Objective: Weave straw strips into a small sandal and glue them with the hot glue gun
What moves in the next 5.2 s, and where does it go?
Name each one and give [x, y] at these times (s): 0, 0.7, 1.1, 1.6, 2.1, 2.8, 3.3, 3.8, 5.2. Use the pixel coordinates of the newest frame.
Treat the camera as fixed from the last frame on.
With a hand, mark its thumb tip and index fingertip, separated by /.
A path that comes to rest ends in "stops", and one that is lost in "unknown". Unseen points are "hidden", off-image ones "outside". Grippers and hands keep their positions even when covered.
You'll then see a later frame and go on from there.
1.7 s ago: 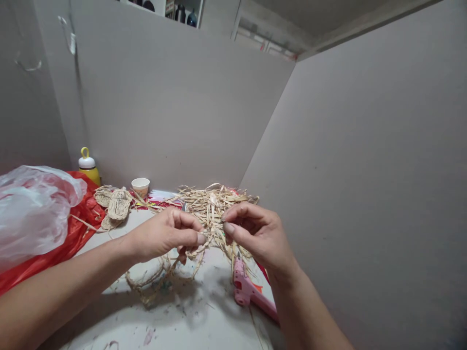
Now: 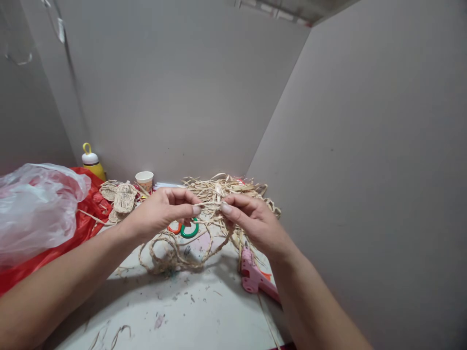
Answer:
braided straw cord: [186, 258] [185, 262] [181, 264] [176, 260] [174, 259] [176, 258] [174, 262] [169, 254] [211, 276]
pink hot glue gun: [254, 277] [254, 277] [254, 277] [254, 277] [254, 277] [254, 277] [250, 276] [372, 285] [266, 227]
left hand: [205, 212]/[200, 211] [202, 205]/[203, 199] [160, 154]/[156, 163] [191, 194]/[185, 192] [191, 187]/[184, 203] [183, 188]/[187, 195] [184, 233]/[176, 230] [181, 196]/[183, 200] [216, 254]/[206, 256]
right hand: [220, 206]/[222, 217] [222, 199]/[222, 218] [212, 205]/[216, 221] [207, 207]/[209, 217] [219, 192]/[247, 216] [282, 262]/[273, 262] [274, 293]/[253, 271] [305, 266]/[300, 261] [221, 250]/[222, 249]

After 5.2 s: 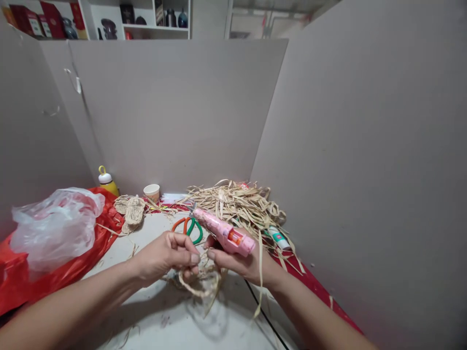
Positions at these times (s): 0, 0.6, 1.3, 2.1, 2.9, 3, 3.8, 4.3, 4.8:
braided straw cord: [198, 277] [204, 292] [204, 264] [200, 263] [199, 260] [200, 257] [183, 261] [176, 260] [179, 260]
pink hot glue gun: [225, 233] [212, 235] [214, 229] [211, 230] [219, 230] [220, 230] [215, 243] [211, 252] [212, 252]
left hand: [202, 258]/[196, 260] [201, 272]/[197, 273] [195, 258]/[200, 258] [194, 260]/[194, 253] [193, 249]/[195, 249] [190, 248]/[194, 245] [181, 234]/[183, 226] [177, 229]/[178, 226] [179, 230]/[183, 228]
right hand: [208, 255]/[210, 254] [201, 262]/[200, 254] [208, 243]/[200, 219] [206, 247]/[202, 223] [209, 237]/[216, 238] [210, 236]/[217, 237] unknown

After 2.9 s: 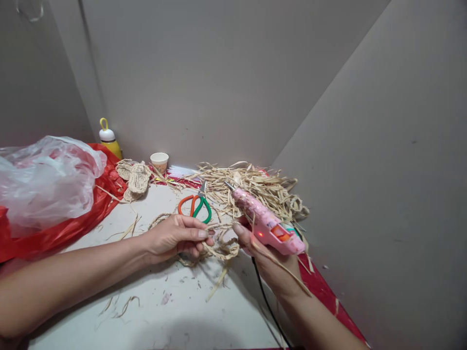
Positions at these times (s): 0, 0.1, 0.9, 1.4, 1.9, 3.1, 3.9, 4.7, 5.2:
braided straw cord: [217, 248] [219, 245] [197, 245] [191, 245] [193, 245] [191, 246] [181, 239] [183, 247] [188, 247]
pink hot glue gun: [269, 224] [271, 224] [261, 239] [254, 250] [251, 249] [247, 257] [241, 258] [233, 260] [233, 260]
left hand: [212, 235]/[211, 233] [210, 234]/[210, 229] [196, 214]/[200, 205] [197, 209]/[195, 204] [198, 210]/[200, 208] [196, 209]/[199, 207] [182, 190]/[184, 186] [191, 214]/[195, 213] [195, 208]/[191, 209]

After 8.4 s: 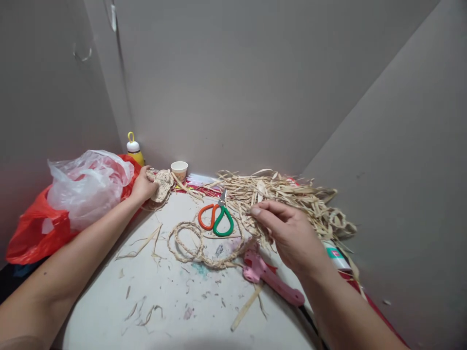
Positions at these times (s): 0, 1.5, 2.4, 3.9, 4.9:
braided straw cord: [213, 253] [223, 263] [238, 263] [223, 254] [236, 247]
small woven straw sandal: [161, 186] [236, 215] [238, 225] [165, 185] [170, 192]
left hand: [159, 184]/[153, 168] [210, 213]/[205, 186] [214, 218]/[207, 189] [162, 182]/[160, 176] [232, 220]/[225, 228]
right hand: [250, 209]/[251, 218] [260, 212]/[260, 223] [261, 208]/[263, 216] [265, 203]/[265, 215] [241, 221]/[235, 222]

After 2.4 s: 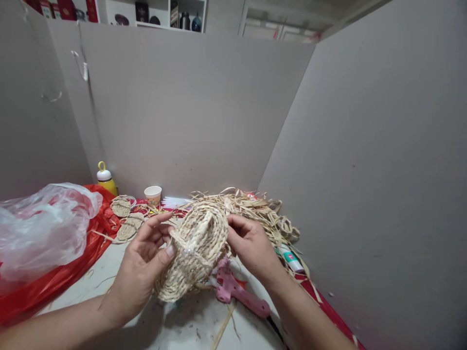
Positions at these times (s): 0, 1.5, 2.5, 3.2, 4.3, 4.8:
braided straw cord: [201, 286] [187, 279] [197, 269] [194, 269] [189, 262] [188, 265]
small woven straw sandal: [196, 247] [139, 213] [140, 221] stops
left hand: [175, 243]/[169, 216] [135, 211]/[133, 204] [192, 243]/[189, 251] [191, 243]/[186, 252] [190, 244]/[183, 244] [190, 244]/[181, 240]
right hand: [217, 228]/[220, 236] [219, 223]/[222, 234] [199, 243]/[198, 244] [190, 254]/[192, 245] [199, 240]/[199, 237] [196, 244]/[202, 248]

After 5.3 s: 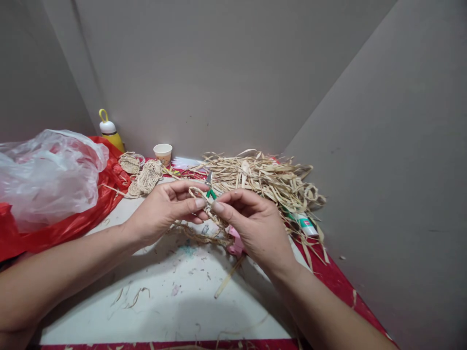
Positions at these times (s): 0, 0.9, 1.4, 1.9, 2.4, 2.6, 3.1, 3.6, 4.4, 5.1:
braided straw cord: [207, 219] [205, 222] [207, 218] [209, 219] [213, 225] [211, 226] [209, 238] [207, 218] [212, 220] [214, 219]
left hand: [209, 203]/[210, 191] [207, 213]/[206, 204] [209, 207]/[206, 204] [210, 214]/[204, 213] [216, 219]/[207, 235] [215, 220]/[212, 241] [224, 237]/[214, 251] [214, 208]/[211, 222] [222, 238]/[217, 230] [218, 231]/[214, 233]
right hand: [212, 204]/[216, 211] [211, 218]/[204, 211] [216, 210]/[216, 210] [215, 215]/[217, 215] [222, 220]/[222, 222] [223, 218]/[217, 212] [227, 226]/[210, 228] [218, 205]/[225, 232] [216, 203]/[223, 216] [216, 201]/[224, 215]

